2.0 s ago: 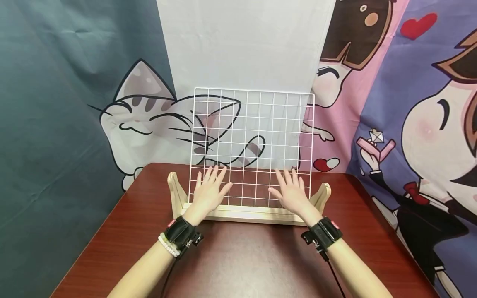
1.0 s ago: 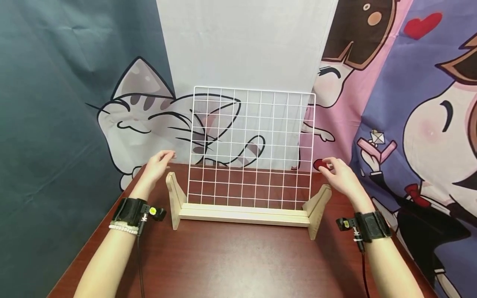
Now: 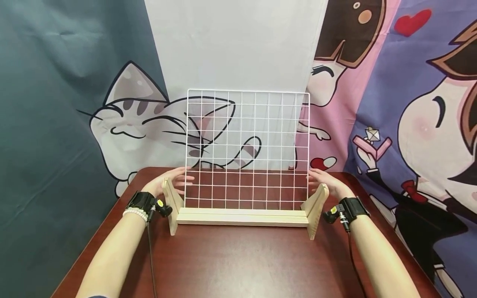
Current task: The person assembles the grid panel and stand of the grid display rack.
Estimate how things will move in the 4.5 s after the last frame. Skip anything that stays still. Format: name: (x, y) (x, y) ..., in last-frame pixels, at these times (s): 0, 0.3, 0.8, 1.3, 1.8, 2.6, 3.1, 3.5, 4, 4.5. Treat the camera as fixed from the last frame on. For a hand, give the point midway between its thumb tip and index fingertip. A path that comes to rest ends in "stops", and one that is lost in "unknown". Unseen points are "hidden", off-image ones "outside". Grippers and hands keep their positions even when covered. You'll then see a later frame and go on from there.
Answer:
white wire grid panel: (247, 151) (247, 151) (246, 151) (247, 152) (246, 148) (245, 146) (244, 154) (246, 153) (248, 147) (248, 141)
left hand: (188, 170) (189, 178) (186, 184) (185, 185) (182, 181) (182, 176) (179, 177) (180, 177) (181, 178) (179, 169)
right hand: (309, 171) (302, 177) (304, 182) (306, 181) (306, 178) (306, 177) (306, 178) (309, 178) (313, 170) (316, 164)

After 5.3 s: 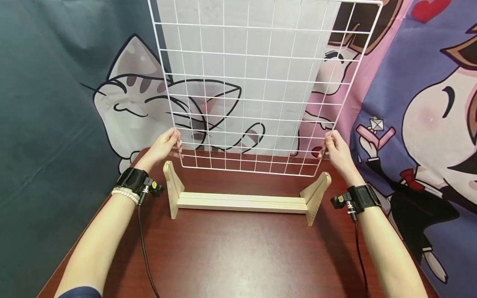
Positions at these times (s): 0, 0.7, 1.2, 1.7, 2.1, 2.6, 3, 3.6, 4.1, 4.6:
white wire grid panel: (253, 108) (252, 95) (255, 91) (256, 94) (256, 96) (257, 99) (257, 101) (256, 104) (256, 107) (255, 110)
left hand: (177, 136) (169, 125) (166, 122) (167, 126) (166, 128) (161, 130) (159, 135) (159, 139) stops
right hand: (326, 137) (333, 127) (342, 124) (343, 129) (344, 130) (345, 132) (345, 133) (343, 135) (343, 135) (338, 144)

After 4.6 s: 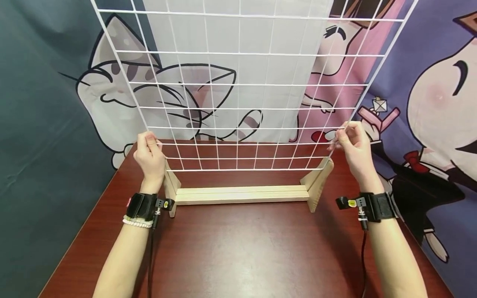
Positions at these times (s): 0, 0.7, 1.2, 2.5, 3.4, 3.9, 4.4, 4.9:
white wire grid panel: (250, 97) (246, 98) (246, 97) (258, 90) (253, 93) (253, 89) (253, 93) (253, 94)
left hand: (150, 136) (149, 136) (154, 136) (166, 125) (171, 129) (169, 123) (171, 127) (171, 127)
right hand: (341, 131) (331, 145) (333, 143) (333, 143) (332, 140) stops

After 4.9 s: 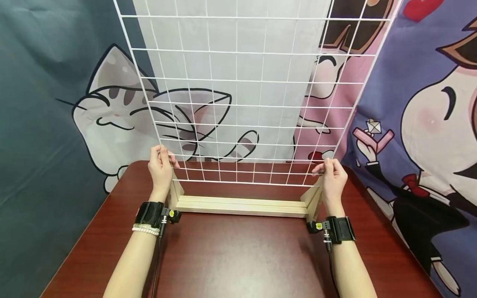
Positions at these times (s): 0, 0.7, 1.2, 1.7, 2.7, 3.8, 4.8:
white wire grid panel: (248, 116) (250, 119) (250, 121) (250, 121) (251, 122) (250, 123) (252, 132)

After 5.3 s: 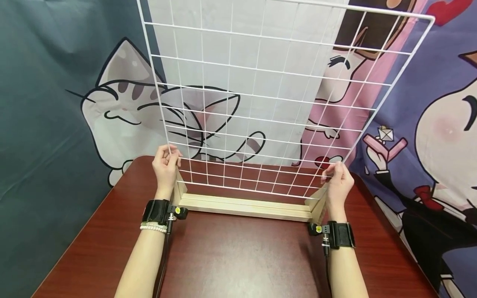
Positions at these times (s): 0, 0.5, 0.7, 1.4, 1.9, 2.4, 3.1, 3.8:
white wire grid panel: (259, 132) (260, 133) (260, 133) (257, 136) (257, 136) (255, 138) (256, 142) (254, 143)

